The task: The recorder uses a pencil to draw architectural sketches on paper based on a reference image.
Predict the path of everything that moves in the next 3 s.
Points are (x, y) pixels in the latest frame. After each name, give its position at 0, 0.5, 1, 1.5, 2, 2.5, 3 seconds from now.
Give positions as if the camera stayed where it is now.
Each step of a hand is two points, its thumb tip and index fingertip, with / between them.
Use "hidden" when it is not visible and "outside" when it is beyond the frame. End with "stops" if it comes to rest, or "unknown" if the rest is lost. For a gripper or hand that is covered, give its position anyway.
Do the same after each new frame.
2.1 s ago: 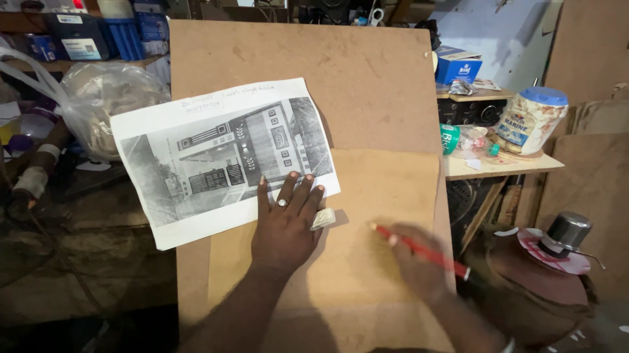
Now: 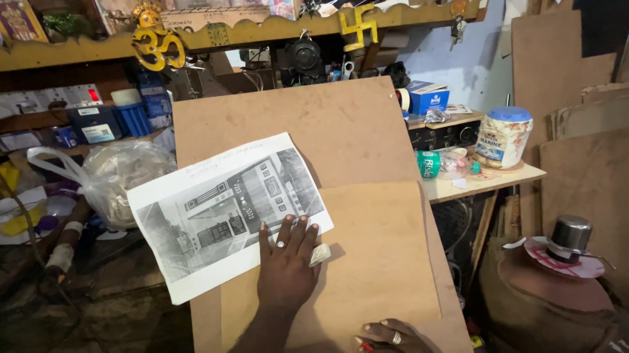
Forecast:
printed house photo sheet: (232, 216) (231, 214) (234, 216) (232, 224) (216, 211) (211, 245) (219, 242)
brown drawing paper: (334, 258) (334, 258) (334, 258) (338, 260) (364, 241) (358, 224) (358, 216)
red pencil: (367, 346) (367, 352) outside (401, 330) (451, 289) (414, 265) (362, 285)
small white eraser: (320, 254) (322, 255) (323, 258) (322, 257) (295, 267) (309, 281) (313, 282)
left hand: (319, 254)/(313, 226) (320, 255)/(315, 227) (321, 257)/(315, 230) (320, 261)/(315, 229) (291, 267)/(297, 237) (311, 276)/(305, 251) (312, 279)/(309, 251)

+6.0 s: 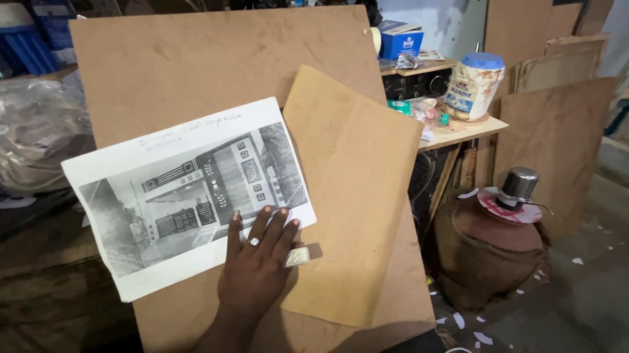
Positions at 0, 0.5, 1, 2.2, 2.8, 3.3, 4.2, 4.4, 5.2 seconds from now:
printed house photo sheet: (195, 196) (191, 199) (199, 194) (200, 194) (210, 168) (191, 178) (178, 167) (179, 170) (183, 172)
brown drawing paper: (338, 198) (338, 198) (338, 198) (338, 198) (350, 180) (356, 165) (360, 203) (360, 203) (360, 198)
red pencil: hidden hidden (388, 297) (383, 309) (352, 308) (342, 297) (368, 268) (361, 271) (340, 258)
small white eraser: (297, 256) (296, 258) (300, 254) (297, 255) (301, 239) (295, 230) (283, 220) (283, 220) (287, 225)
left hand: (293, 248)/(294, 220) (292, 247)/(292, 223) (294, 246)/(295, 220) (295, 243)/(293, 220) (293, 232)/(299, 206) (290, 220)/(288, 196) (278, 211)/(276, 187) (276, 213)/(276, 188) (283, 216)/(280, 192)

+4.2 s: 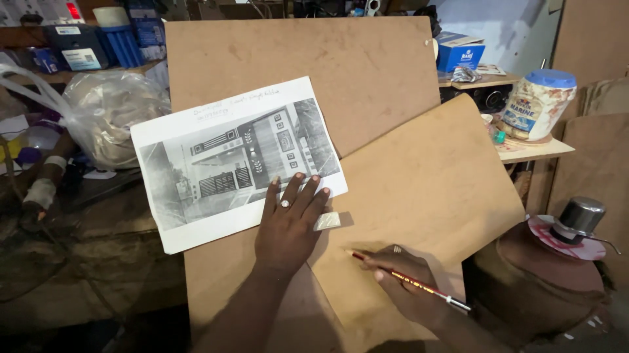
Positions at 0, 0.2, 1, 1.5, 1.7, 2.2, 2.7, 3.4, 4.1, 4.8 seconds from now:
printed house photo sheet: (242, 163) (242, 165) (245, 167) (254, 165) (256, 163) (257, 163) (256, 164) (249, 176) (239, 207) (238, 208)
brown drawing paper: (405, 214) (405, 214) (406, 208) (398, 168) (401, 169) (401, 169) (401, 169) (403, 164) (389, 156) (389, 156)
red pencil: (408, 279) (399, 282) (379, 266) (400, 240) (415, 254) (401, 272) (403, 270) (415, 265) (415, 259) (408, 265)
small white eraser: (328, 221) (328, 221) (332, 226) (334, 232) (335, 231) (335, 230) (335, 230) (334, 236) (336, 254) (336, 256)
left hand: (324, 212)/(325, 189) (322, 214)/(324, 190) (329, 217)/(328, 195) (330, 224)/(332, 201) (332, 221)/(333, 201) (330, 225)/(334, 200) (331, 224)/(334, 201) (330, 227)/(331, 206) (334, 249)/(330, 223) (335, 251)/(330, 224)
right hand: (376, 276)/(365, 263) (373, 271)/(364, 257) (361, 261)/(368, 235) (379, 242)/(377, 220) (392, 241)/(386, 220) (379, 255)/(378, 247) (379, 253)/(379, 242) (389, 248)/(389, 235) (389, 242)/(387, 231) (384, 246)/(382, 234)

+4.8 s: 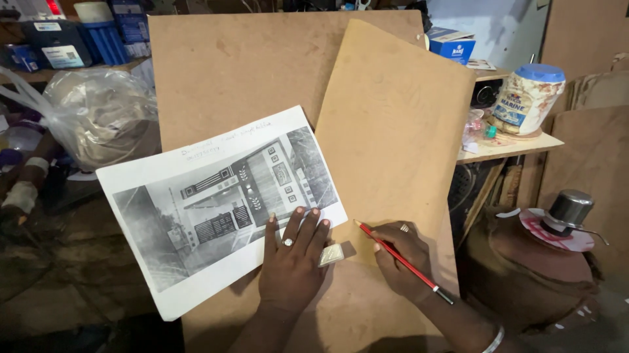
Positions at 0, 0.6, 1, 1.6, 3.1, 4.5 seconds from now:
printed house photo sheet: (228, 207) (230, 205) (249, 198) (245, 205) (224, 207) (227, 208)
red pencil: (404, 262) (412, 252) (416, 249) (416, 257) (421, 245) (431, 239)
right hand: (379, 242)/(377, 231) (387, 232)/(387, 223) (391, 229)/(392, 219) (391, 235)/(388, 225) (398, 235)/(393, 222) (407, 222)/(404, 207)

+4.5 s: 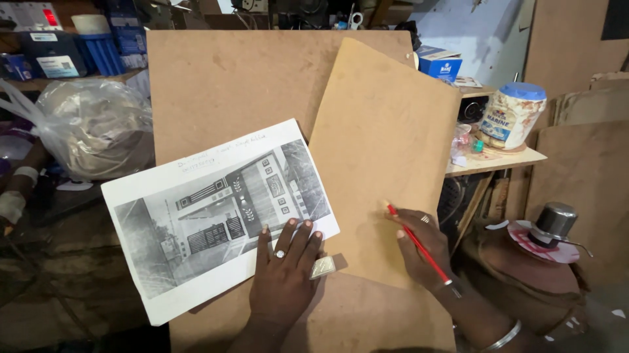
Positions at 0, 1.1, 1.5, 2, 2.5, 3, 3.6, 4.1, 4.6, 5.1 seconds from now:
printed house photo sheet: (223, 218) (232, 202) (261, 209) (260, 209) (259, 209) (250, 203) (245, 205) (252, 202) stops
brown drawing paper: (376, 167) (385, 203) stops
red pencil: (423, 248) (406, 280) (404, 286) (411, 279) (418, 277) (421, 272) (411, 287) (405, 286) (408, 282) (414, 272)
right hand: (400, 231)/(396, 217) (382, 263)/(378, 249) (375, 267)/(373, 255) (384, 260)/(382, 251) (391, 261)/(388, 249) (400, 255)/(396, 243) (389, 267)/(386, 253) (381, 267)/(377, 255) (382, 264)/(377, 252) (389, 258)/(384, 245)

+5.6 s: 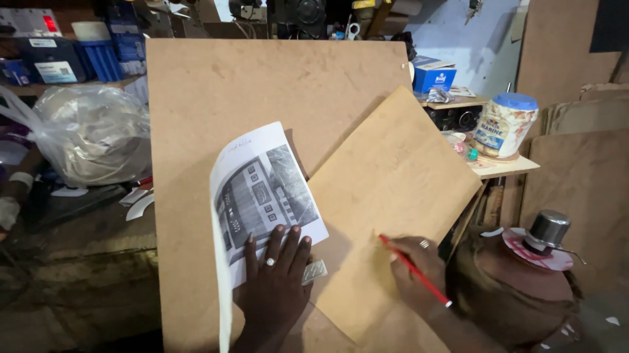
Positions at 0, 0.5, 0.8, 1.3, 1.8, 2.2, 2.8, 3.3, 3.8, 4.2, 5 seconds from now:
printed house photo sheet: (246, 208) (241, 213) (240, 214) (209, 237) (193, 236) (193, 237) (194, 239) (201, 238) (206, 233) (206, 233) (204, 217)
brown drawing paper: (377, 213) (377, 213) (377, 213) (377, 213) (377, 213) (377, 213) (377, 213) (377, 213) (377, 213) (377, 213) (370, 233)
red pencil: (419, 274) (428, 272) (422, 287) (430, 267) (430, 262) (431, 262) (422, 277) (423, 285) (433, 271) (436, 268) (391, 288)
right hand: (393, 259)/(389, 247) (404, 255)/(398, 245) (395, 271)/(389, 257) (406, 253)/(401, 239) (405, 247)/(400, 235) (407, 247)/(401, 235) (400, 256)/(395, 244) (398, 268)/(392, 255) (409, 256)/(404, 246) (411, 255)/(408, 242) (368, 303)/(374, 260)

